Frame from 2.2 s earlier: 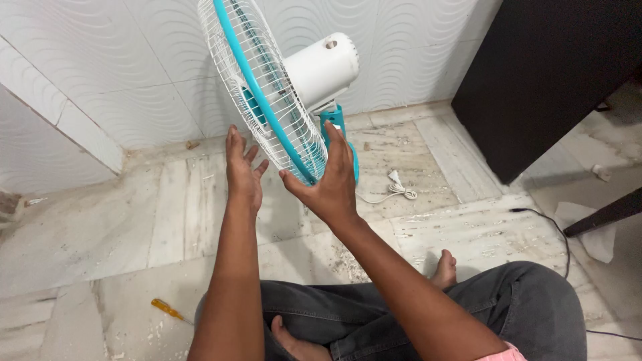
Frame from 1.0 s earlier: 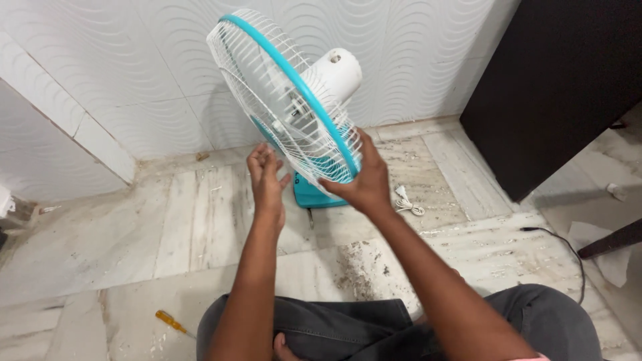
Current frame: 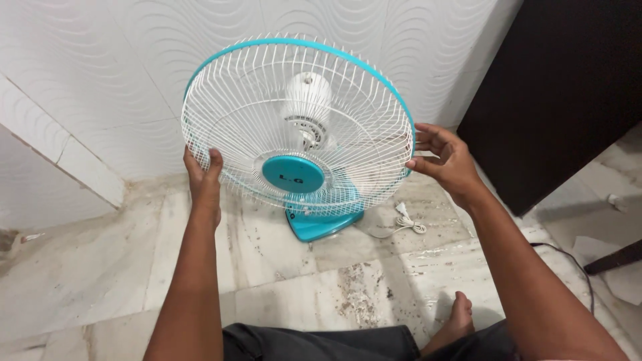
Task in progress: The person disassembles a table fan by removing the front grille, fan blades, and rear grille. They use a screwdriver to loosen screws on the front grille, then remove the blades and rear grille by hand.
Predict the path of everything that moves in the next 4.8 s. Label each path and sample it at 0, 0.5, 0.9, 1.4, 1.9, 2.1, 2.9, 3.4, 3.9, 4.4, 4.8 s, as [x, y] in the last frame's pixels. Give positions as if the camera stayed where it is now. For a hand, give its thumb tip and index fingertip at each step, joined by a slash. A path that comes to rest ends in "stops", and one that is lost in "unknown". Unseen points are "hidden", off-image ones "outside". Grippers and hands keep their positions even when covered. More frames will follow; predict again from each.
teal and white table fan: [303, 140] [300, 142] [315, 163] [313, 175] [308, 184] [303, 187] [294, 182] [299, 170] [296, 167] [295, 160] [298, 176]
left hand: [216, 148]/[191, 140] [214, 161]/[190, 159] [249, 210]/[207, 216] [233, 221]/[186, 214] [218, 205]/[193, 195] [249, 214]/[210, 196] [263, 232]/[271, 230] [276, 236]/[298, 234] [283, 232]/[311, 206] [238, 232]/[268, 210] [213, 209]/[235, 201]
right hand: [406, 164]/[414, 126] [382, 173]/[405, 116] [407, 149]/[419, 108] [408, 176]/[426, 137] [385, 251]/[424, 189] [384, 256]/[434, 179] [305, 237]/[320, 119] [301, 206]/[324, 107] [306, 198]/[326, 102] [338, 176]/[382, 96] [407, 163]/[423, 139]

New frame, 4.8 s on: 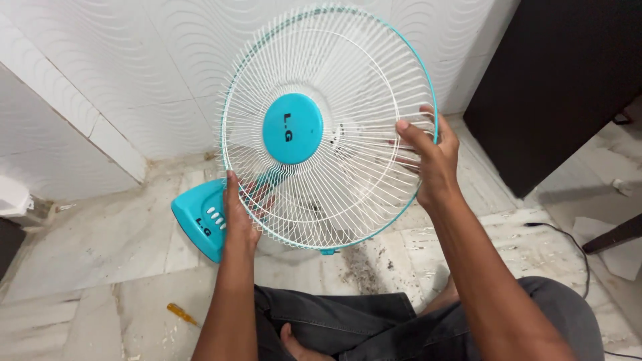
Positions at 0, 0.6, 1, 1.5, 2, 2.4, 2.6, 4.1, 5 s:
teal and white table fan: [306, 148] [312, 170] [322, 187] [325, 190] [326, 191] [325, 191] [325, 187] [325, 191] [323, 202]
left hand: [229, 174]/[248, 170] [248, 168]/[248, 177] [268, 170]/[265, 180] [275, 171]/[255, 186] [269, 181]/[271, 184] [266, 198]/[269, 197] [275, 200]/[275, 196] [237, 229]/[211, 229] [304, 244]/[271, 233]
right hand: [402, 126]/[420, 108] [420, 162]/[416, 161] [427, 187]/[416, 189] [427, 195]/[416, 194] [423, 186]/[411, 187] [426, 200]/[424, 201] [417, 208]/[415, 206] [400, 214]/[402, 210] [410, 200]/[402, 196]

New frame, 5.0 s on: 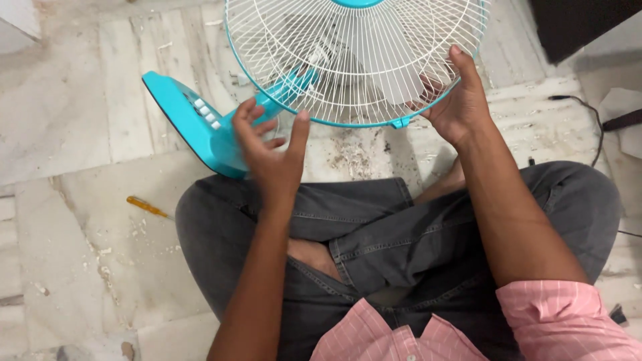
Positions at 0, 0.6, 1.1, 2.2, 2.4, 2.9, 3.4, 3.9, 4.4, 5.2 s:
teal and white table fan: [321, 58] [328, 36] [327, 35] [326, 33] [317, 46] [317, 46] [317, 46] [317, 46] [317, 46] [321, 28]
yellow-handled screwdriver: [148, 208] [148, 208] [148, 208] [148, 208] [148, 208] [149, 199] [149, 193] [241, 154] [347, 127] [348, 124]
left hand: [302, 119]/[253, 104] [314, 89]/[286, 78] [319, 92]/[285, 85] [297, 97]/[270, 101] [277, 119]/[277, 118] [146, 185]/[139, 193] [159, 196]/[116, 198] [247, 151]/[200, 141] [344, 123]/[329, 127] [345, 120]/[325, 124]
right hand: [456, 51]/[432, 47] [428, 82]/[424, 76] [429, 80]/[422, 76] [399, 110]/[386, 115] [313, 167]/[307, 157] [220, 191]/[217, 186] [258, 189]/[255, 183] [377, 112]/[380, 107] [442, 75]/[459, 70] [441, 50]/[444, 40]

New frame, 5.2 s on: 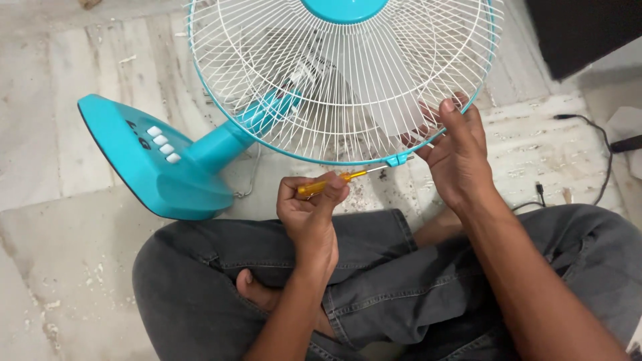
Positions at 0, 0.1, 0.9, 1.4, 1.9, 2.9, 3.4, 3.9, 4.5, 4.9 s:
teal and white table fan: [306, 78] [305, 78] [303, 93] [308, 84] [313, 77] [313, 75] [309, 75] [307, 80] stops
left hand: [336, 180]/[312, 181] [337, 180]/[313, 179] [335, 178]/[311, 177] [339, 174]/[314, 184] [332, 173]/[317, 170] [333, 176]/[323, 175] [336, 177]/[326, 174] [338, 177]/[327, 174] [335, 180]/[322, 169] [328, 181]/[321, 172]
right hand: [446, 105]/[444, 88] [446, 104]/[442, 87] [444, 110]/[438, 90] [451, 110]/[447, 89] [449, 109]/[449, 90] [449, 118]/[447, 108] [412, 145]/[402, 158] [403, 153]/[396, 163] [399, 156]/[395, 165] [398, 156]/[394, 166]

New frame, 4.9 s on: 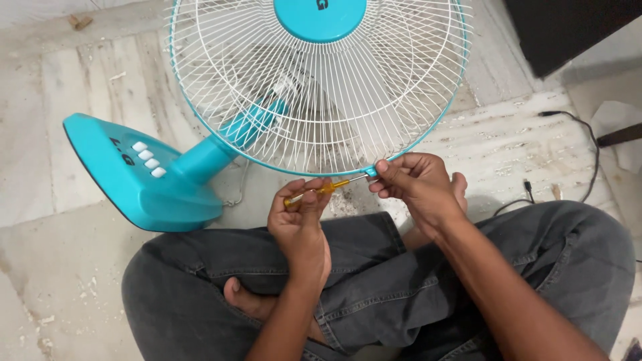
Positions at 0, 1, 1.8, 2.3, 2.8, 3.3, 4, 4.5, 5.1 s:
left hand: [312, 190]/[305, 181] [303, 199]/[301, 179] [294, 185]/[302, 202] [313, 197]/[309, 196] [297, 190]/[307, 190] [303, 192]/[303, 190] [302, 195]/[303, 184] [300, 193]/[309, 204] [305, 194]/[300, 194]

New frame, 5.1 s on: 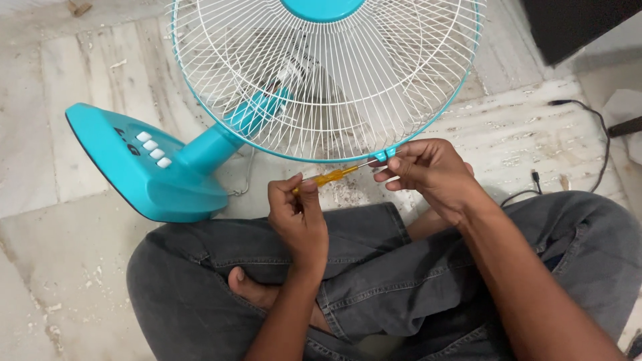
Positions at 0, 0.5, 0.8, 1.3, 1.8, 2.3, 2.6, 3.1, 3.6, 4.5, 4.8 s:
left hand: [309, 181]/[305, 181] [320, 180]/[312, 181] [324, 179]/[312, 174] [322, 179]/[303, 178] [302, 180]/[290, 168] [300, 177]/[294, 163] [300, 174]/[295, 169] [306, 167]/[301, 199] [305, 176]/[298, 154] [307, 167]/[297, 164] [308, 174]/[309, 167]
right hand: [389, 162]/[380, 162] [380, 159]/[377, 161] [398, 137]/[382, 160] [392, 145]/[383, 156] [386, 153]/[384, 158] [384, 156]/[383, 160] [384, 154]/[383, 160] stops

